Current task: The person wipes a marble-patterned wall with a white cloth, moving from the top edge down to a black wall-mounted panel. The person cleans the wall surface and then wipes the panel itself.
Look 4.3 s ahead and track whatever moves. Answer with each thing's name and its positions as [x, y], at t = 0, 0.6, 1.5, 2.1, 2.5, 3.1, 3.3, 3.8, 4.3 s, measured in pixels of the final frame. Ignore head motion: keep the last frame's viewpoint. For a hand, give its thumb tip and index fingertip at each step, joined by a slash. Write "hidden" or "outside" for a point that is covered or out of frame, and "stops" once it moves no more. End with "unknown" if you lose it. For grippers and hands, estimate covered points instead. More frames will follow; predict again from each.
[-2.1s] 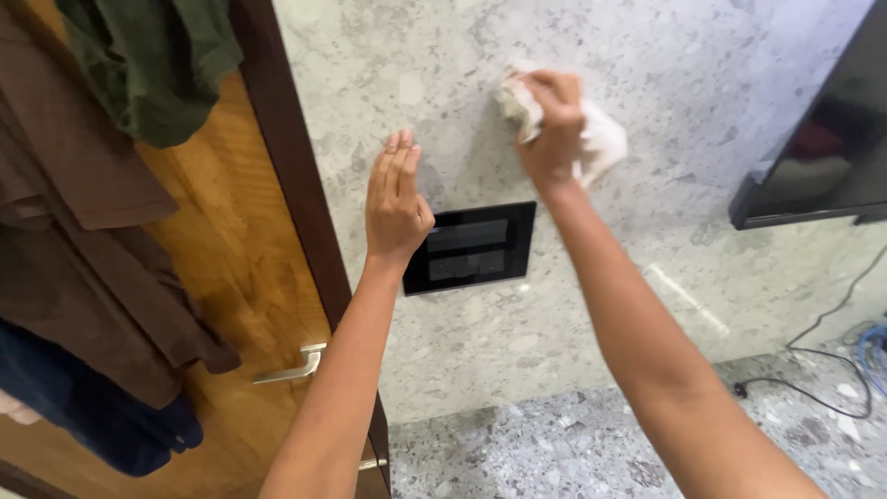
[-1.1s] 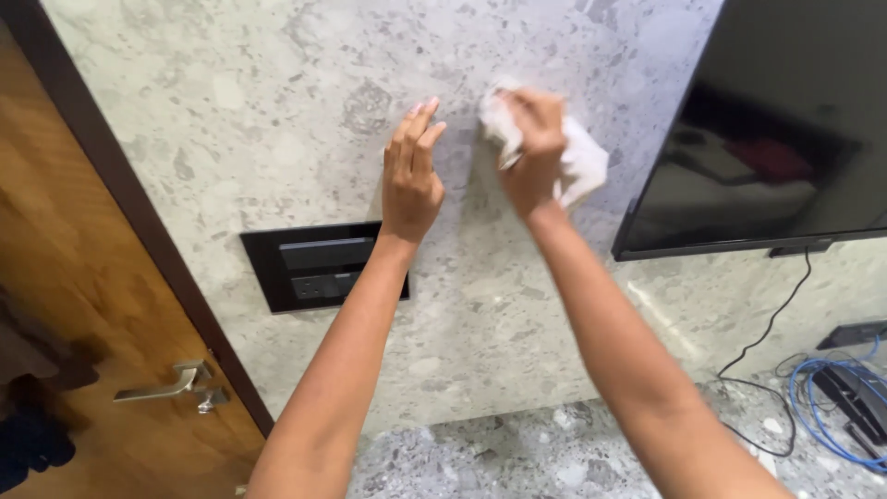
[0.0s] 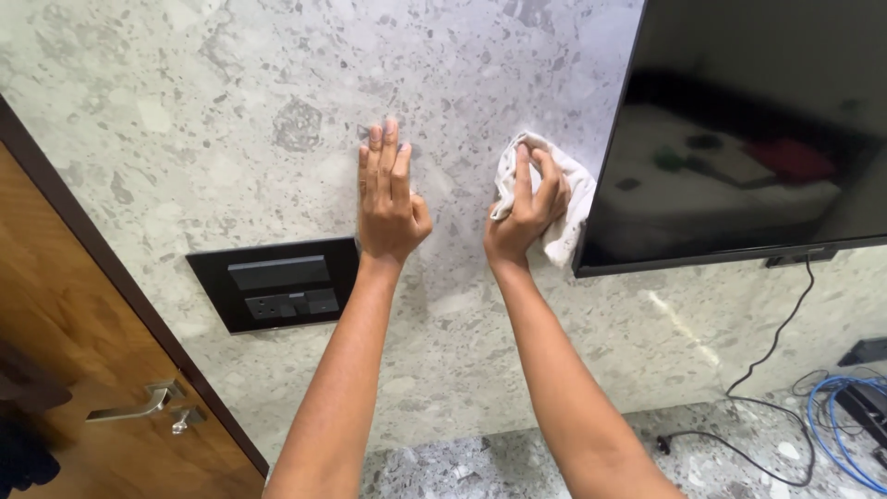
white cloth: [546, 194] [557, 166] [533, 160] [437, 263] [372, 252] [353, 265] [389, 269] [326, 272] [275, 281]
left hand: [396, 191]/[404, 142] [402, 193]/[406, 144] [352, 219]/[356, 179] [270, 271]/[270, 244] [266, 273]/[271, 246] [148, 266]/[151, 226] [159, 272]/[159, 228] [173, 269]/[165, 229] [175, 269]/[163, 229]
right hand: [513, 190]/[523, 148] [535, 152]/[564, 105] [489, 147]/[494, 119] [388, 253]/[388, 233] [311, 251]/[298, 230] [288, 250]/[288, 242] [331, 242]/[332, 235] [262, 254]/[263, 244] [225, 266]/[214, 249]

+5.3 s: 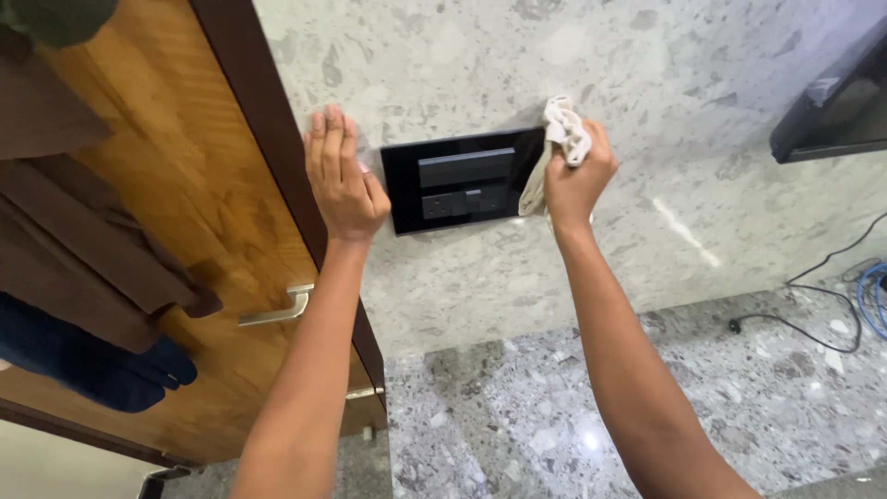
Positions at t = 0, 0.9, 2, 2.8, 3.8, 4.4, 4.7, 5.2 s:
white cloth: [557, 152] [538, 219] [564, 182] [535, 239] [519, 171] [520, 187] [491, 186] [557, 188]
left hand: [357, 165]/[353, 116] [507, 159]/[522, 126] [434, 155]/[450, 132] [437, 165]/[455, 138] [436, 165]/[451, 137] [404, 166]/[422, 142] [366, 174]/[379, 148] [364, 171]/[382, 145]
right hand: [565, 139]/[569, 118] [543, 209]/[541, 191] [522, 176]/[522, 143] [515, 221]/[514, 201] [519, 154]/[514, 127] [531, 180]/[529, 160] [445, 166]/[442, 139] [516, 158]/[510, 134]

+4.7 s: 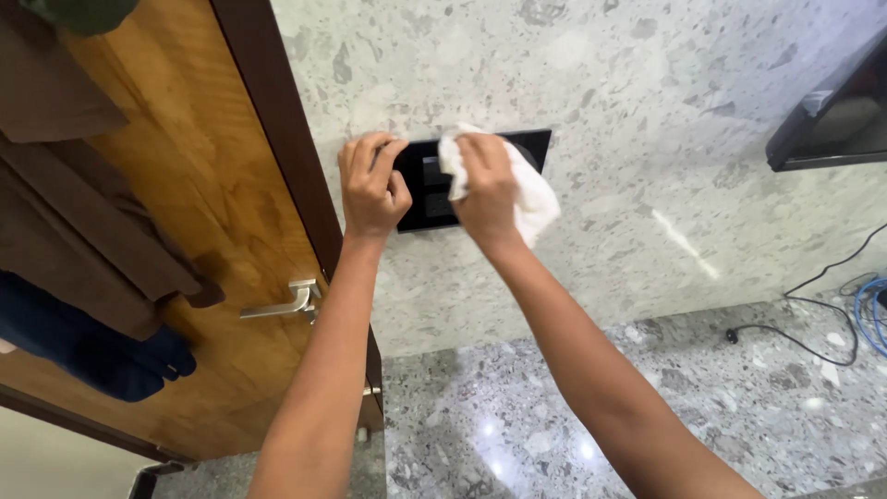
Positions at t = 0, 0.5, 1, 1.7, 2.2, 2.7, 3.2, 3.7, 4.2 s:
white cloth: [506, 183] [569, 187] [496, 186] [449, 189] [437, 270] [461, 176] [413, 229] [418, 197] [417, 240]
left hand: [386, 168]/[399, 143] [384, 165]/[403, 141] [383, 163]/[403, 137] [353, 179]/[361, 128] [359, 214]/[371, 174] [346, 173]/[340, 160] [357, 197]/[373, 160] [358, 197]/[373, 161] [360, 208]/[364, 169]
right hand: [462, 163]/[460, 136] [530, 157]/[525, 134] [444, 169]/[436, 149] [402, 177]/[392, 163] [415, 264]/[410, 244] [412, 166]/[404, 133] [402, 214]/[402, 187] [395, 171]/[389, 140] [393, 213]/[394, 191]

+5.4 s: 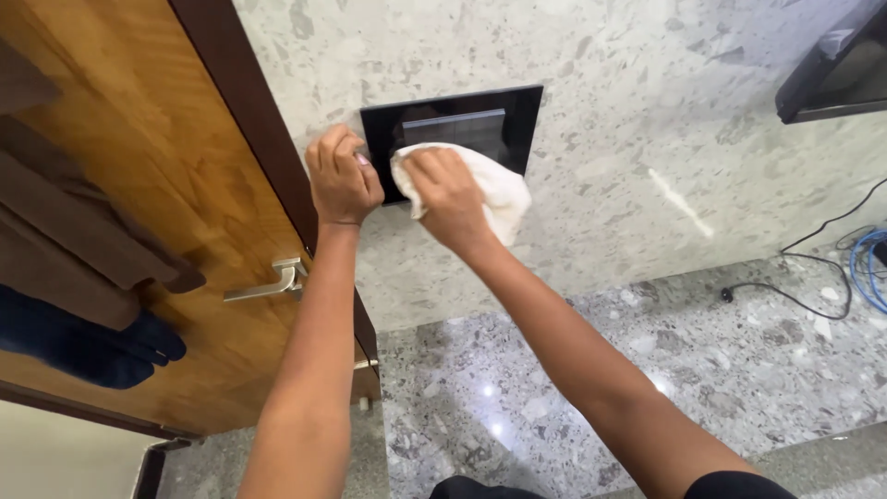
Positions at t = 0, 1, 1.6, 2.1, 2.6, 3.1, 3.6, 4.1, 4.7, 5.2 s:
white cloth: [471, 189] [557, 188] [463, 217] [521, 237] [385, 251] [432, 240] [462, 225] [519, 225] [472, 233] [535, 205]
left hand: [360, 158]/[359, 136] [361, 159]/[359, 144] [365, 161]/[361, 145] [365, 184]/[365, 155] [361, 195]/[362, 157] [364, 194]/[367, 159] [365, 197]/[367, 162] [360, 199]/[366, 168] stops
right hand: [420, 180]/[408, 160] [530, 174]/[521, 146] [409, 214]/[397, 197] [550, 202]/[551, 203] [404, 210]/[408, 214] [462, 201]/[471, 209] [452, 205]/[461, 191] [478, 203]/[486, 193] [434, 216]/[438, 205] [506, 188]/[506, 165]

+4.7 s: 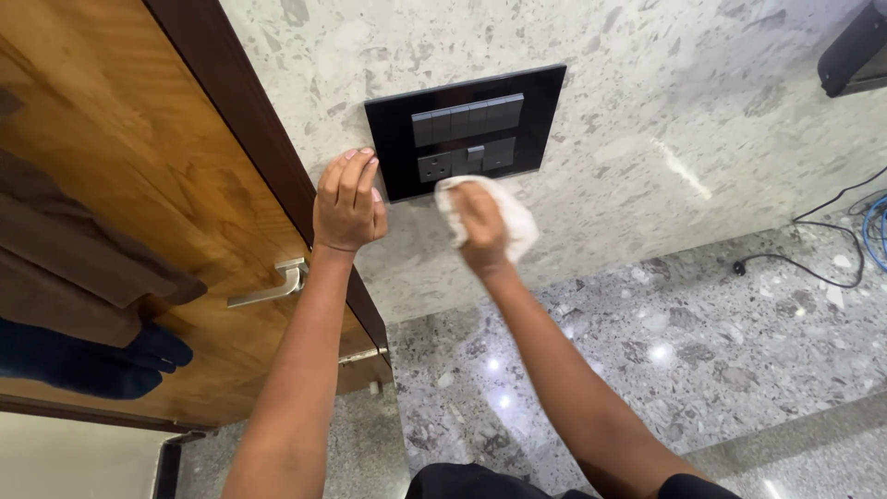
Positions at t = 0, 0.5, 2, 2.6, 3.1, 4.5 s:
white cloth: [491, 218] [564, 185] [546, 189] [605, 126] [459, 96] [550, 122]
left hand: [370, 188]/[374, 157] [373, 184]/[377, 156] [364, 173]/[364, 145] [366, 163]/[355, 124] [337, 99]/[316, 62] [339, 107]/[321, 65]
right hand: [449, 201]/[453, 189] [530, 167]/[531, 141] [524, 175]/[515, 145] [630, 95]/[632, 71] [389, 92]/[357, 66] [567, 86]/[567, 70]

